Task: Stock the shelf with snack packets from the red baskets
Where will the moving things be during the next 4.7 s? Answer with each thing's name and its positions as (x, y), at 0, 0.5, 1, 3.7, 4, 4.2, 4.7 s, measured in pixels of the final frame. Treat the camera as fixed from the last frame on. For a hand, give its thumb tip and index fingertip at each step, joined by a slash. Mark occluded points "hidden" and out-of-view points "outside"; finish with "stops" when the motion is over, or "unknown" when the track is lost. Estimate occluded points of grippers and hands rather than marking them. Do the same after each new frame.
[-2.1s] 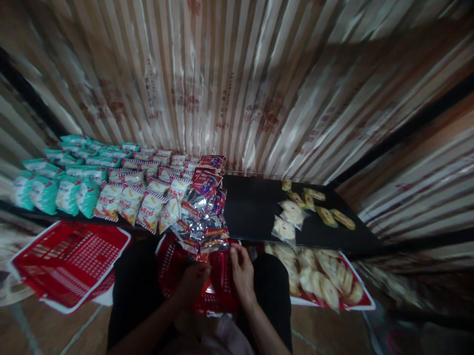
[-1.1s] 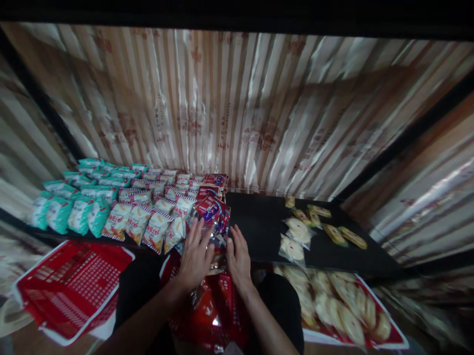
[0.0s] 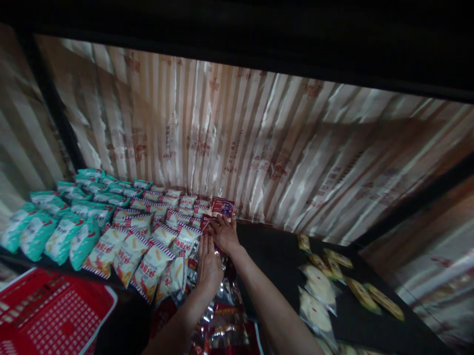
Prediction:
right hand: (210, 227)/(210, 222) (211, 221)/(211, 215) (224, 226)/(221, 220) unknown

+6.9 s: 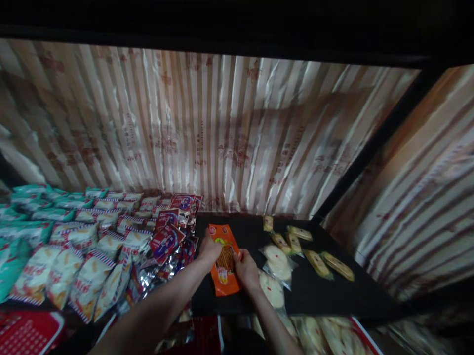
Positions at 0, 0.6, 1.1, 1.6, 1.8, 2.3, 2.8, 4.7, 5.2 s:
orange snack packet: (224, 259) (217, 225) (214, 221) stops
left hand: (221, 243)/(215, 231) (225, 241)/(214, 229) (221, 236)/(213, 230) (220, 233)/(212, 227) (222, 233)/(216, 230) (222, 275)/(218, 257) (160, 341)/(163, 307) unknown
right hand: (237, 253)/(235, 255) (229, 229)/(228, 230) (225, 222)/(227, 217) (222, 227)/(221, 221) (223, 228)/(222, 222) (219, 254)/(217, 247) (199, 253)/(197, 246) unknown

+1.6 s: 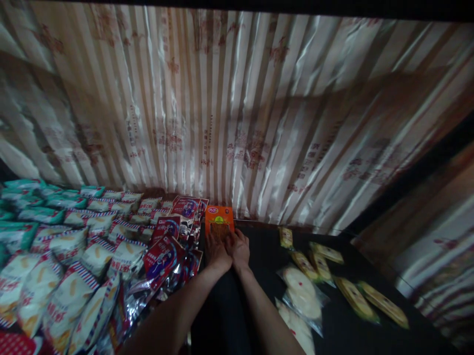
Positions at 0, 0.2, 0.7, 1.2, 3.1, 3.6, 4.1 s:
left hand: (229, 247)/(219, 238) (231, 249)/(224, 242) (232, 313)/(226, 282) outside unknown
right hand: (231, 239)/(229, 231) (232, 241)/(231, 233) (227, 279)/(225, 267) (202, 279)/(200, 264) unknown

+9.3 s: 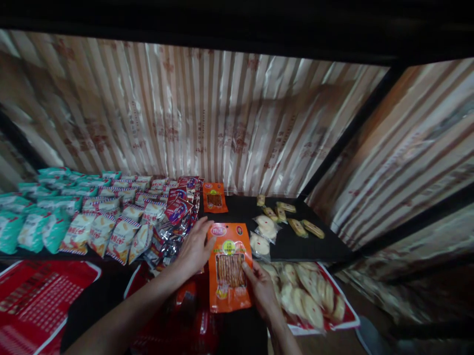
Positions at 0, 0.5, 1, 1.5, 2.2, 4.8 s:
orange snack packet: (230, 266) (227, 220) (216, 208) (217, 206) stops
left hand: (213, 238)/(215, 225) (228, 248)/(227, 228) (223, 233)/(220, 218) (222, 226)/(222, 215) (220, 223)/(219, 214) unknown
right hand: (242, 263)/(236, 259) (234, 214)/(233, 216) (224, 203)/(226, 201) stops

